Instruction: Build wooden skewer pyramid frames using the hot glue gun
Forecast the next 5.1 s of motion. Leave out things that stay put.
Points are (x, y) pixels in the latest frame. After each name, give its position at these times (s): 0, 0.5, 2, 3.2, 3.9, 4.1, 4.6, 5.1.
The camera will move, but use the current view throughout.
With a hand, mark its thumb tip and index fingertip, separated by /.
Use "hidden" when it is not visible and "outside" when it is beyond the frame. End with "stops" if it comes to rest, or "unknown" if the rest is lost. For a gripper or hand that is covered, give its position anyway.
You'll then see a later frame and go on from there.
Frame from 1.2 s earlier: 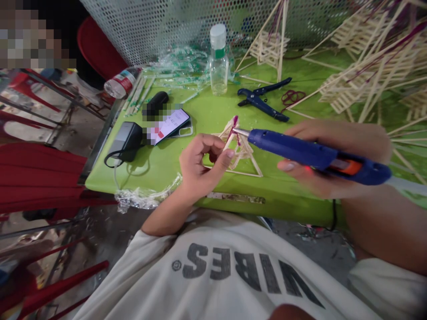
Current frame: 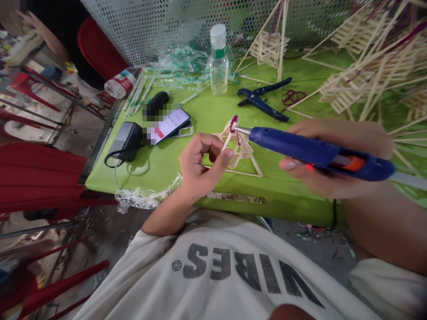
blue hot glue gun: (316, 153) (318, 153) (323, 143) (283, 166) (289, 162) (292, 160) (302, 164) (313, 167)
left hand: (245, 160)/(226, 151) (242, 160)/(226, 151) (231, 153)/(224, 151) (237, 158)/(223, 151) (236, 157)/(225, 156) (233, 157)/(224, 155) stops
right hand: (277, 162)/(286, 156) (277, 161)/(285, 159) (276, 158)/(286, 150) (283, 151)/(280, 153) (289, 146)/(286, 149) (285, 157)/(287, 148) unknown

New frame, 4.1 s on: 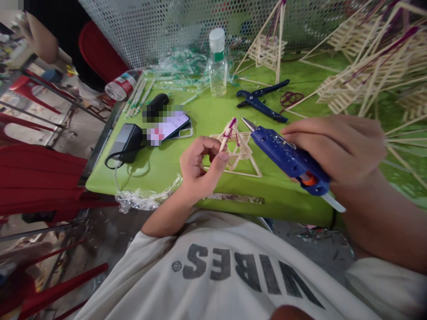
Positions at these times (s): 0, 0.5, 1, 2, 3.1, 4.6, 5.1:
blue hot glue gun: (290, 160) (299, 163) (310, 166) (305, 165) hidden (318, 102) (334, 95)
skewer pyramid frame with purple string: (238, 153) (238, 154) (238, 154) (238, 155) (236, 154) (244, 138) (244, 141)
short wooden stick: (227, 135) (224, 137) (225, 138) (227, 140) (218, 130) (231, 67) (239, 87)
left hand: (232, 157)/(223, 155) (232, 154)/(223, 151) (233, 154)/(225, 152) (234, 152)/(227, 154) (225, 144)/(216, 144) (221, 85)/(220, 83) (223, 99)/(224, 100)

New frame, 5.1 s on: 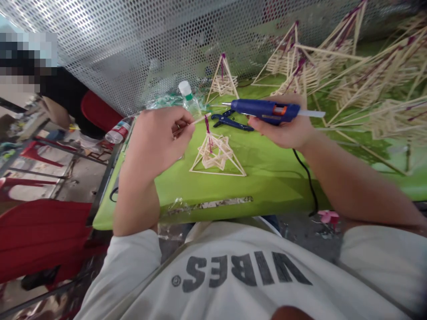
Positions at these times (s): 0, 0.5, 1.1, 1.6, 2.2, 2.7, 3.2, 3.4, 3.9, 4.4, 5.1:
blue hot glue gun: (265, 110) (270, 113) (263, 114) (260, 116) stops
skewer pyramid frame with purple string: (216, 153) (210, 154) (210, 155) (207, 155) (207, 156) (208, 157) (208, 157) (206, 158) (202, 156) (200, 159) (200, 160)
short wooden stick: (200, 119) (201, 122) (200, 122) (200, 123) (200, 124) (200, 127) (199, 127) (196, 125) (192, 123) (191, 126) (189, 126)
left hand: (192, 129)/(193, 129) (189, 127)/(191, 136) (183, 129)/(191, 128) (190, 127)/(190, 133) (184, 130)/(191, 123) (186, 135)/(188, 138) (187, 132)/(183, 142) (186, 125)/(179, 142) (183, 129)/(175, 139) (181, 127)/(177, 138) (179, 127)/(175, 138)
right hand: (247, 125)/(253, 117) (247, 128)/(254, 123) (242, 131)/(248, 127) (240, 132)/(246, 131) stops

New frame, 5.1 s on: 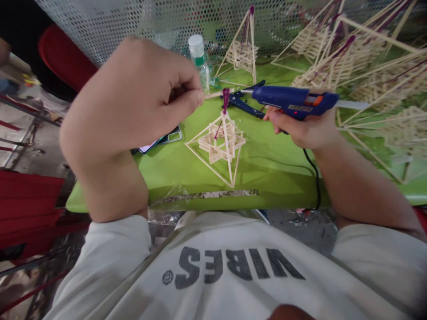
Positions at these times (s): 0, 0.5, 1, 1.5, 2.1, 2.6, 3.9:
left hand: (205, 92)/(187, 109) (206, 97)/(189, 113) (206, 108)/(198, 111) (210, 96)/(198, 102) (208, 93)/(196, 97) (204, 92)/(196, 97) (203, 88)/(194, 97)

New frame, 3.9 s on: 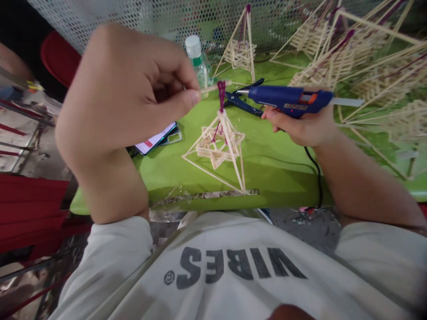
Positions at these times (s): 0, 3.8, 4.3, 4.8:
blue hot glue gun: (290, 100) hidden (287, 100) (321, 76)
short wooden stick: (211, 89) (212, 104) (211, 106) (217, 103)
left hand: (198, 89)/(190, 98) (198, 105)/(195, 110) (201, 111)/(201, 109) (205, 106)/(201, 108)

